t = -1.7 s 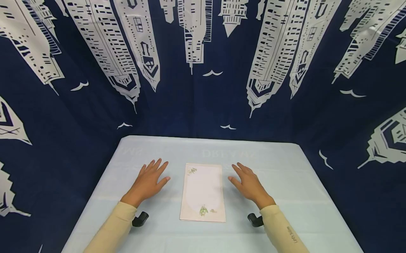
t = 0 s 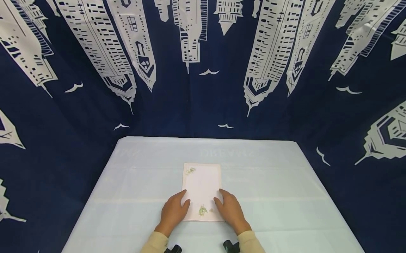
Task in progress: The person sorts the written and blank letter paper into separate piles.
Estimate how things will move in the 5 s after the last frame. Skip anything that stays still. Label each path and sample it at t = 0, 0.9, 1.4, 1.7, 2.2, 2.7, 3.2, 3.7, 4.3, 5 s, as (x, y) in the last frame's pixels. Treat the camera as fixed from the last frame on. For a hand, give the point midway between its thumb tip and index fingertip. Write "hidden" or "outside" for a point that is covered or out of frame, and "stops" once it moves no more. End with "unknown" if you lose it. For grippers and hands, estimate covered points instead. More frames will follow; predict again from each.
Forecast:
blank floral letter paper: (202, 191) (188, 189) (164, 186) (156, 187) (154, 189) stops
left hand: (191, 195) (170, 190) (146, 192) (138, 193) (134, 195) (143, 194) (175, 190) (185, 191) (189, 192) (189, 190)
right hand: (222, 194) (213, 190) (189, 186) (179, 187) (177, 191) (191, 187) (223, 188) (226, 194) (225, 195) (230, 193)

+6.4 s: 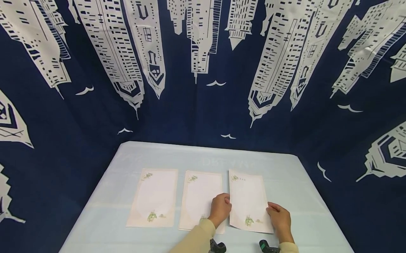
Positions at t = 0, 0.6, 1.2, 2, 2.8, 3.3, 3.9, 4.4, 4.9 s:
blank floral letter paper: (203, 200) (203, 200) (203, 200) (203, 200) (203, 200) (204, 201) (195, 199) (171, 197) (157, 198)
left hand: (234, 200) (233, 203) (221, 196) (187, 195) (190, 196) (188, 197) (179, 196) (156, 193) (140, 196)
right hand: (273, 206) (276, 208) (259, 202) (232, 205) (227, 202) (227, 203) (219, 199) (194, 196) (179, 198)

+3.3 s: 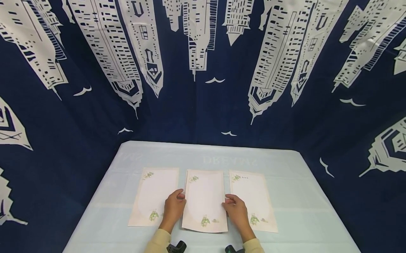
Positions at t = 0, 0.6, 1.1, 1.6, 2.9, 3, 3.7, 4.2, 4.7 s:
blank floral letter paper: (205, 200) (196, 198) (172, 196) (158, 197) stops
written floral letter paper: hidden (220, 200) (220, 200) (220, 200) (220, 200) (220, 200) (220, 200) (220, 200) (212, 202)
left hand: (188, 196) (180, 195) (157, 192) (141, 195) (156, 195) (164, 194) (189, 197) (193, 200) (190, 201)
right hand: (228, 200) (220, 197) (195, 194) (180, 196) (200, 197) (205, 196) (228, 201) stops

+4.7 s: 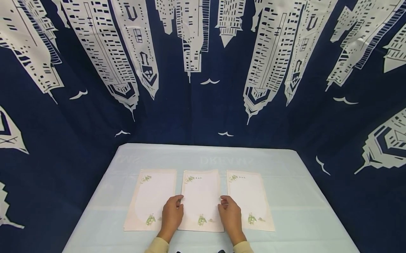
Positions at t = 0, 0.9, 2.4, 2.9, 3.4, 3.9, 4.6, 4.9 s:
written floral letter paper: (201, 199) (207, 198) (247, 199) stops
left hand: (187, 201) (192, 200) (232, 204) (229, 197) (213, 194) (189, 192) (190, 196) (191, 197)
right hand: (224, 201) (233, 201) (273, 201) (268, 199) (249, 199) (228, 198) (223, 201) (223, 202)

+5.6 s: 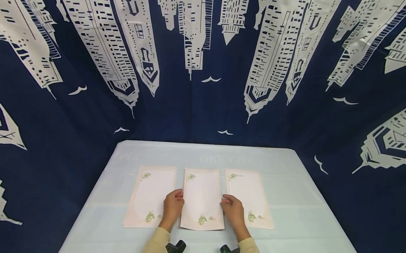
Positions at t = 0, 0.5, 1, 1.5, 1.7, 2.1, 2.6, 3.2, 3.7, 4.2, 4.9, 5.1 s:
blank floral letter paper: (202, 198) (190, 194) (165, 193) (154, 195) stops
left hand: (186, 195) (175, 192) (149, 191) (137, 192) (135, 194) (132, 195) (138, 193) (176, 195) (187, 197) (187, 198) (186, 198) (190, 196)
right hand: (226, 200) (214, 197) (188, 194) (177, 196) (177, 198) (177, 197) (188, 197) (220, 197) (225, 200) (224, 201) (227, 199) (231, 199)

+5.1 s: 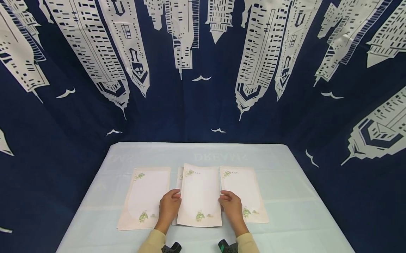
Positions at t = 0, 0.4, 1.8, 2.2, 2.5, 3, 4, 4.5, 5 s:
written floral letter paper: (200, 195) (211, 192) (241, 194) stops
left hand: (185, 195) (195, 191) (228, 194) (224, 192) (219, 190) (194, 192) (184, 195) (184, 195) (180, 195)
right hand: (225, 196) (234, 194) (267, 195) (260, 194) (250, 193) (222, 198) (215, 200) (218, 197) (217, 195)

